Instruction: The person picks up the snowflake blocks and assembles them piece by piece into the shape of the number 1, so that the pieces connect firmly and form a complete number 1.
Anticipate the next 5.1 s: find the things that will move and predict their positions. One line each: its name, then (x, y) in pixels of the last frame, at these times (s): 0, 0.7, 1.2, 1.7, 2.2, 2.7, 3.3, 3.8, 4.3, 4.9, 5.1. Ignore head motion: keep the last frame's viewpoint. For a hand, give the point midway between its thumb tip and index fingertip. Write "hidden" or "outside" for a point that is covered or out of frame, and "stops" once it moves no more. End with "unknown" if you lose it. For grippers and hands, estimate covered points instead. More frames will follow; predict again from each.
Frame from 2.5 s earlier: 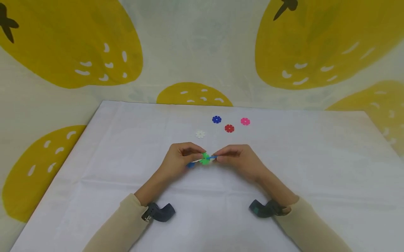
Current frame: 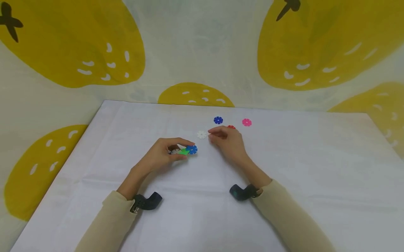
multicolored snowflake block chain: hidden (183, 149) (184, 154) (185, 156) (184, 154) (185, 154) (193, 157) (199, 163) stops
white snowflake block: (201, 134) (201, 134) (201, 134) (200, 135) (200, 135) (205, 141) (216, 152) (218, 162) stops

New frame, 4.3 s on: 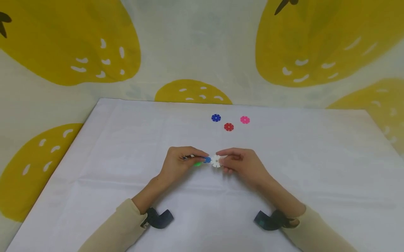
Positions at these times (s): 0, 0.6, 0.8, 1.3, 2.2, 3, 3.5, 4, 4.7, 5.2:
multicolored snowflake block chain: (198, 162) (198, 163) (198, 163) (197, 162) (199, 168) (200, 168) (200, 171) (200, 169) (197, 161) (197, 165)
white snowflake block: (216, 161) (215, 161) (215, 160) (217, 162) (217, 165) (217, 167) (216, 170) (215, 168) (213, 162) (212, 166)
left hand: (210, 159) (210, 159) (211, 159) (209, 159) (212, 165) (213, 165) (213, 167) (214, 166) (212, 160) (216, 168)

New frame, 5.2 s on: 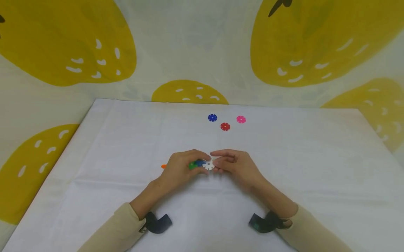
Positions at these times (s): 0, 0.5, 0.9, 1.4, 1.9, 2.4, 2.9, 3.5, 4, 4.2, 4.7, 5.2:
red snowflake block: (225, 127) (225, 127) (225, 127) (225, 126) (227, 126) (228, 131) (226, 145) (218, 160) (215, 162) (214, 163) stops
right hand: (218, 159) (230, 140) (235, 125) (230, 125) (230, 125) (232, 129) (231, 145) (223, 159) (220, 163) (220, 164) (219, 167) (218, 167)

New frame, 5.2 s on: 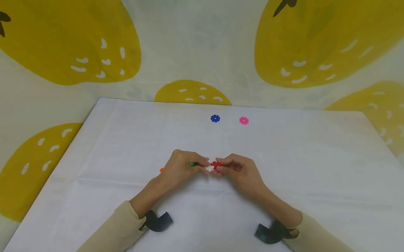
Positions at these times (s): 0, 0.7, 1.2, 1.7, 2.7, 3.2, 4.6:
white snowflake block: (210, 167) (208, 164) (206, 163) (206, 163) (203, 166) stops
red snowflake block: (215, 165) (214, 163) (215, 162) (214, 162) (211, 162) (210, 161) (209, 159)
left hand: (212, 170) (211, 169) (214, 165) (217, 165) (214, 163) (212, 161) (211, 160)
right hand: (221, 168) (221, 164) (222, 164) (222, 163) (227, 156) (249, 120) (249, 118)

